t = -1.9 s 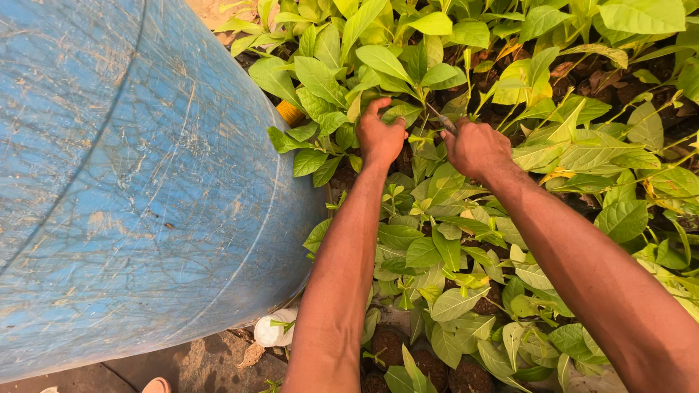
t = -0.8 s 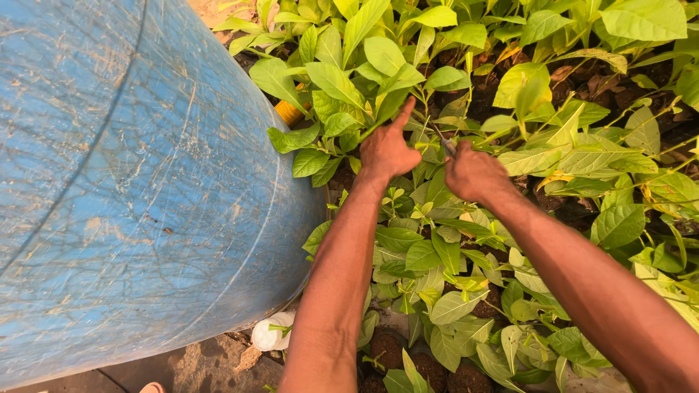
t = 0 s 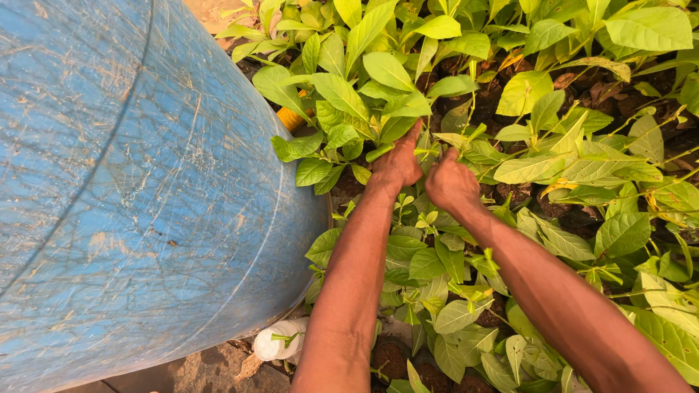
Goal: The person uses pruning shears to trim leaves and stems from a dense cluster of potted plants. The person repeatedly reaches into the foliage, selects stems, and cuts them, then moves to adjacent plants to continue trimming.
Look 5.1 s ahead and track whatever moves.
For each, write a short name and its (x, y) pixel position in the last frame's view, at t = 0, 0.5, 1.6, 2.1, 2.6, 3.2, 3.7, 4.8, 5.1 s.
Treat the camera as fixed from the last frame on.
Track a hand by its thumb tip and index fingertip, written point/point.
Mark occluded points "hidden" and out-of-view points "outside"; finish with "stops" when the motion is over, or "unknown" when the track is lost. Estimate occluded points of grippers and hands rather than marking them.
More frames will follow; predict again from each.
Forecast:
blue-handled pruning shears: (443, 153) (437, 149) (447, 133) (438, 148) (447, 157) (450, 121) (435, 137) (455, 188) (420, 160)
left hand: (415, 170)/(417, 113) (416, 169)/(414, 119) (404, 116)/(384, 110) (404, 122)/(382, 107) (407, 127)/(381, 86) (406, 86)/(369, 68) (401, 95)/(382, 70) (383, 156)/(387, 140) (380, 164)/(377, 160)
right hand: (433, 165)/(449, 157) (432, 158)/(448, 155) (444, 155)/(461, 146) (434, 158)/(444, 156) (443, 167)/(454, 163) (445, 140)/(466, 107) (431, 143)/(431, 148) (458, 201)/(468, 193) (416, 166)/(433, 159)

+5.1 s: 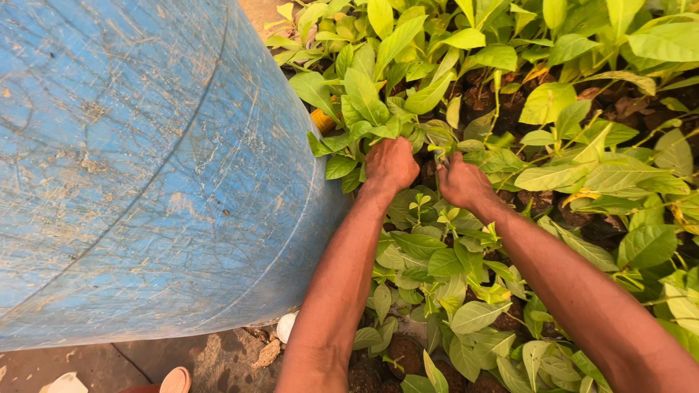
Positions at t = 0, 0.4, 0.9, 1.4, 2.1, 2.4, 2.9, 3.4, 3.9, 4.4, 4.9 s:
blue-handled pruning shears: (443, 162) (439, 153) (449, 150) (449, 144) (441, 139) (447, 152) (452, 144) (450, 146) (434, 142) (454, 146) (450, 130)
left hand: (406, 162)/(404, 158) (403, 166)/(398, 161) (397, 169)/(395, 165) (396, 170)/(395, 169) (406, 154)/(392, 112) (410, 118)/(393, 102) (413, 138)/(406, 131) (407, 146)/(407, 137) (404, 131)/(399, 104) (405, 112)/(395, 115) (400, 120)/(400, 125)
right hand: (440, 166)/(455, 162) (446, 171)/(453, 155) (451, 164)/(465, 159) (452, 160)/(462, 149) (443, 151)/(451, 156) (457, 164)/(462, 163) (454, 157)/(461, 152) (449, 157)/(459, 152) (433, 144)/(436, 153) (455, 150)/(452, 154) (450, 138)/(456, 144)

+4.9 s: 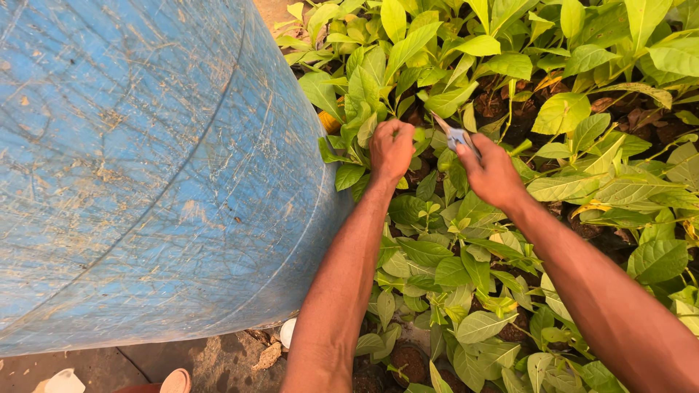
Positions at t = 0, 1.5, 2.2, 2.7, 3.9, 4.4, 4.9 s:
blue-handled pruning shears: (459, 139) (453, 149) (524, 131) (473, 185) (438, 169) (441, 178) (440, 177)
left hand: (408, 127)/(408, 132) (405, 176)/(423, 158) (413, 160)/(416, 139) (369, 144)/(374, 120) (387, 183)/(385, 191) (393, 184)/(388, 193) (396, 187)/(390, 193)
right hand: (459, 147)/(464, 153) (461, 171)/(466, 145) (510, 145)/(510, 153) (474, 199)/(483, 191) (433, 181)/(450, 179) (438, 188)/(456, 188) (436, 186)/(454, 189)

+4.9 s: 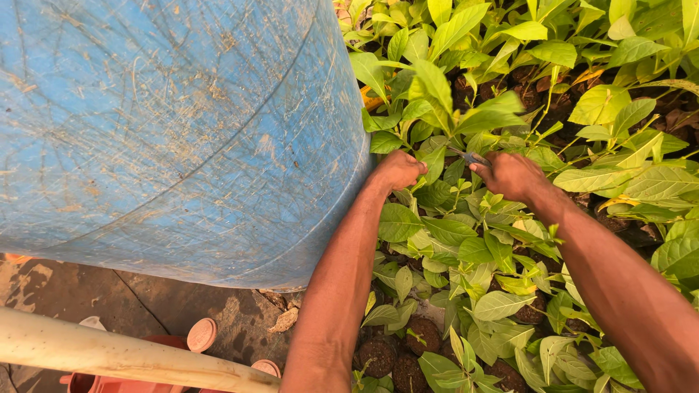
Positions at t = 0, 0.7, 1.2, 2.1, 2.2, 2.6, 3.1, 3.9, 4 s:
blue-handled pruning shears: (473, 159) (473, 163) (466, 156) (465, 158) (471, 159) (480, 141) (478, 137) (461, 136) (462, 134)
left hand: (427, 167)/(420, 174) (437, 144)/(437, 113) (431, 152)/(435, 122) (432, 160)/(429, 126) (431, 158)/(430, 126) (446, 125)/(433, 83) (437, 105)/(421, 73) (444, 108)/(430, 93) (437, 109)/(426, 97)
right hand: (469, 168)/(486, 173) (471, 171)/(484, 173) (463, 166)/(475, 168) (463, 162)/(477, 165) (471, 168)/(485, 170) (481, 161)/(491, 131) (476, 151)/(489, 150) (462, 136)/(458, 146) (462, 139)/(463, 150)

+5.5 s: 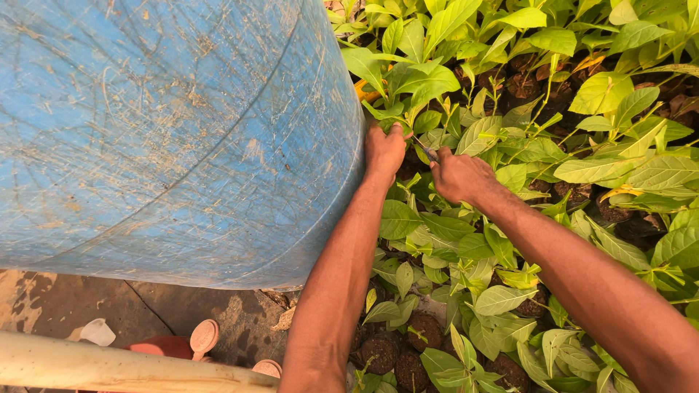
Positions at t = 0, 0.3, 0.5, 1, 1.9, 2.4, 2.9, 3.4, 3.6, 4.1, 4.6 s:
blue-handled pruning shears: (431, 156) (437, 153) (440, 156) (435, 152) (432, 168) (429, 160) (430, 155) (450, 169) (448, 171) (428, 165) (451, 146)
left hand: (399, 124)/(397, 126) (399, 123)/(385, 115) (399, 124)/(388, 117) (401, 123)/(396, 117) (409, 118)/(406, 113) (428, 113)/(429, 114) (418, 117)/(422, 118) (403, 144)/(392, 142) (399, 151)/(388, 150) (395, 163)/(385, 162) (408, 155)/(366, 118)
right hand: (433, 167)/(446, 160) (440, 166)/(453, 163) (443, 168)/(453, 161) (434, 166)/(449, 161) (447, 187)/(446, 178) (429, 173)/(442, 167) (430, 173)/(442, 164) (463, 189)/(457, 170) (461, 188)/(451, 171) (434, 172)/(432, 170) (458, 166)/(457, 140)

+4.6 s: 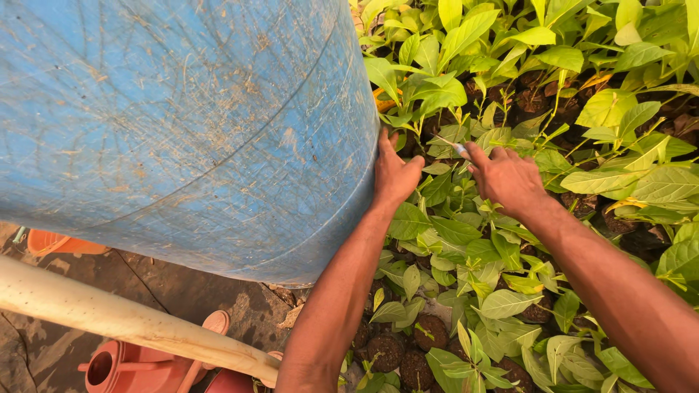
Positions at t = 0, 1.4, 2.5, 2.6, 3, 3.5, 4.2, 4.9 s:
blue-handled pruning shears: (462, 151) (556, 179) hidden hidden hidden outside outside outside
left hand: (421, 158)/(383, 122) (472, 194)/(485, 167) outside outside outside outside outside outside
right hand: (468, 169)/(468, 145) (558, 200)/(562, 181) unknown

